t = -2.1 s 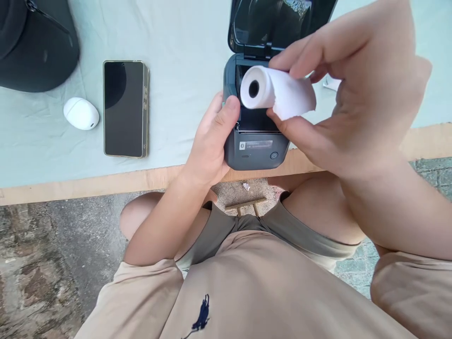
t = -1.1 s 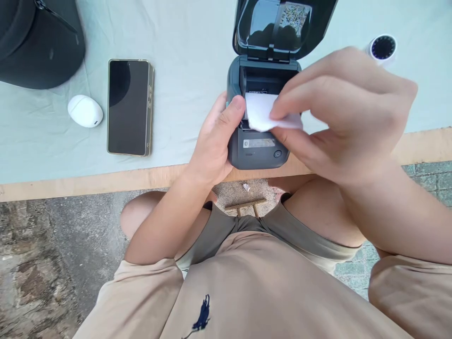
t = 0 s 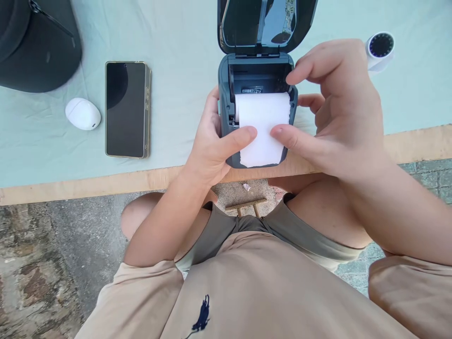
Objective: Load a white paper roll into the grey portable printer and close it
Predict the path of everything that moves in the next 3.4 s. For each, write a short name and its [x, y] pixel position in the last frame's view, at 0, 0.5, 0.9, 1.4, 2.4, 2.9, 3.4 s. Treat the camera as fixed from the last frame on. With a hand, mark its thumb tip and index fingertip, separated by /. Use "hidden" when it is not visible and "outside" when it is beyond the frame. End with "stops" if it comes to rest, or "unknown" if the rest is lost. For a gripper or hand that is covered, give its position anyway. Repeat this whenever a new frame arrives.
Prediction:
grey portable printer: [258, 109] [270, 112] [267, 110] [267, 112] [267, 113] [263, 107] [258, 109]
white paper roll with narrow core: [263, 121] [272, 130] [268, 146] [267, 156] [263, 157] [261, 120] [258, 115]
left hand: [261, 123]/[242, 88] [272, 146]/[252, 79] [273, 146]/[245, 75] [249, 117]/[244, 80] [215, 93]/[254, 88] [221, 84]/[268, 93] [224, 75]/[266, 95]
right hand: [274, 137]/[286, 86] [332, 39]/outside [283, 134]/[284, 103] [280, 133]/[277, 62] [298, 120]/[283, 54] unknown

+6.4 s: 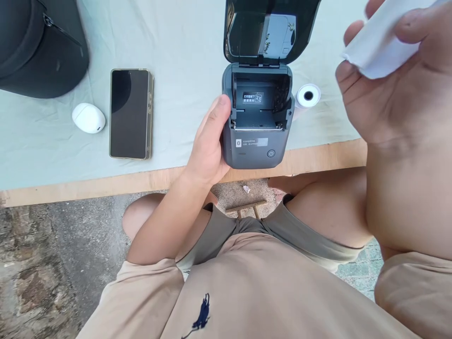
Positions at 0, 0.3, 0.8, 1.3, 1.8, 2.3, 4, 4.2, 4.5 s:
white paper roll with wide black core: hidden [284, 86] [262, 109] [256, 117] [266, 128] [263, 147] [257, 113] [259, 115] [262, 118]
left hand: [218, 91]/[263, 90] [246, 111]/[245, 95] [247, 112]/[248, 99] [257, 127]/[244, 97] [264, 137]/[251, 99] [258, 132]/[248, 98] [217, 87]/[255, 85] [223, 90]/[249, 88] [230, 92]/[253, 87]

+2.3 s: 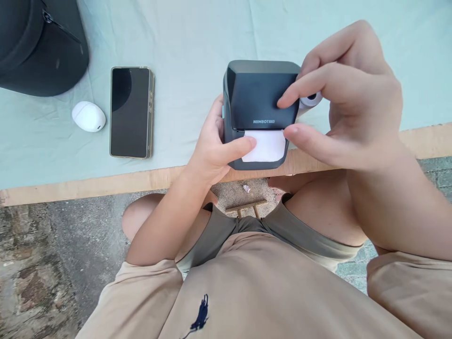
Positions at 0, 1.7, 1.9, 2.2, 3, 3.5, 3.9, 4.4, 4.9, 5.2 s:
grey portable printer: [261, 113] [257, 103] [257, 107] [257, 111] [260, 109] [255, 107] [255, 108] [258, 110] stops
white paper roll with narrow core: [309, 100] [309, 100] [309, 100] [309, 100] [309, 100] [301, 98] [338, 70] [284, 74] [285, 74] [279, 80]
white paper roll with wide black core: [264, 146] [257, 112] [260, 114] [263, 117] [368, 52] [356, 56] stops
left hand: [259, 131]/[248, 96] [217, 85]/[256, 84] [224, 89]/[249, 86] [230, 90]/[254, 86] [225, 87]/[256, 90] [215, 88]/[259, 84] [216, 86]/[258, 83] [243, 104]/[245, 86] [245, 105]/[245, 91] [248, 109]/[246, 89]
right hand: [285, 134]/[280, 106] [295, 81]/[299, 44] [330, 6]/[315, 32] [270, 110]/[265, 91] [328, 83]/[354, 44] [285, 127]/[286, 89] [321, 87]/[333, 57] [289, 103]/[286, 69] [296, 96]/[294, 67] [290, 95]/[285, 71]

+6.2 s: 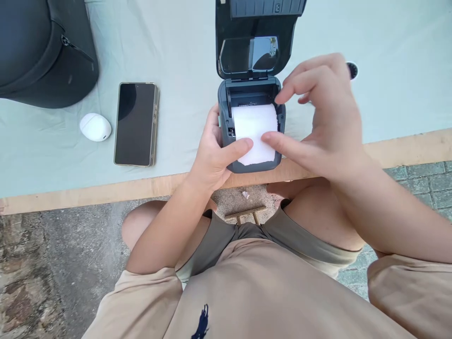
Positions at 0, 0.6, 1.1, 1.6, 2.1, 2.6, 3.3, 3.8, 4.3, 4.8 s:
white paper roll with narrow core: [255, 128] [258, 137] [260, 162] [257, 155] [247, 149] [257, 127] [347, 89] [417, 61] [382, 80] [382, 80]
left hand: [251, 133]/[237, 105] [258, 140]/[243, 111] [253, 126]/[247, 107] [214, 104]/[250, 106] [212, 101]/[248, 105] [233, 108]/[246, 104] [234, 111]/[247, 101] stops
right hand: [267, 140]/[276, 114] [280, 108]/[271, 92] [263, 132]/[258, 94] [269, 141]/[263, 75] [263, 119]/[285, 54] [266, 109]/[266, 96] unknown

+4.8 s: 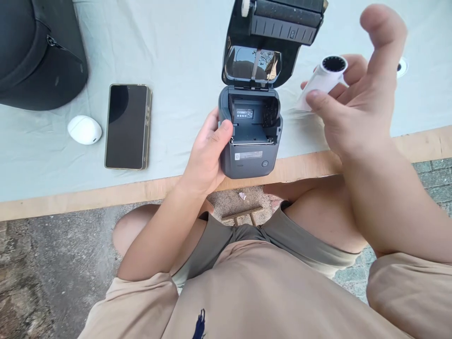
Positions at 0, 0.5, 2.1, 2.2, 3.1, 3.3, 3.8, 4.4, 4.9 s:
white paper roll with wide black core: [326, 79] [332, 61] [257, 135] [258, 137] [260, 162] [255, 161] [249, 162] [253, 131] [260, 128]
left hand: [229, 114]/[242, 104] [230, 112]/[243, 106] [252, 143]/[241, 108] [253, 145]/[241, 107] [239, 114]/[250, 103] [213, 104]/[251, 107] [211, 104]/[246, 105] [224, 105]/[247, 104] [231, 107]/[248, 105]

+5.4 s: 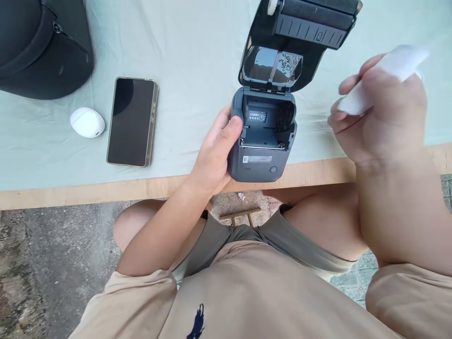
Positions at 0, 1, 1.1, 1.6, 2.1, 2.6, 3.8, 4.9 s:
white paper roll with narrow core: [404, 85] [404, 85] [395, 86] [433, 69] [312, 116] hidden [271, 147] [265, 177]
white paper roll with wide black core: [380, 80] [324, 106] stops
left hand: [237, 110]/[261, 109] [241, 111]/[264, 108] [242, 111]/[266, 106] [246, 110]/[263, 103] [252, 122]/[254, 108] [254, 125]/[254, 108] [267, 163]/[244, 99] [227, 111]/[262, 110]

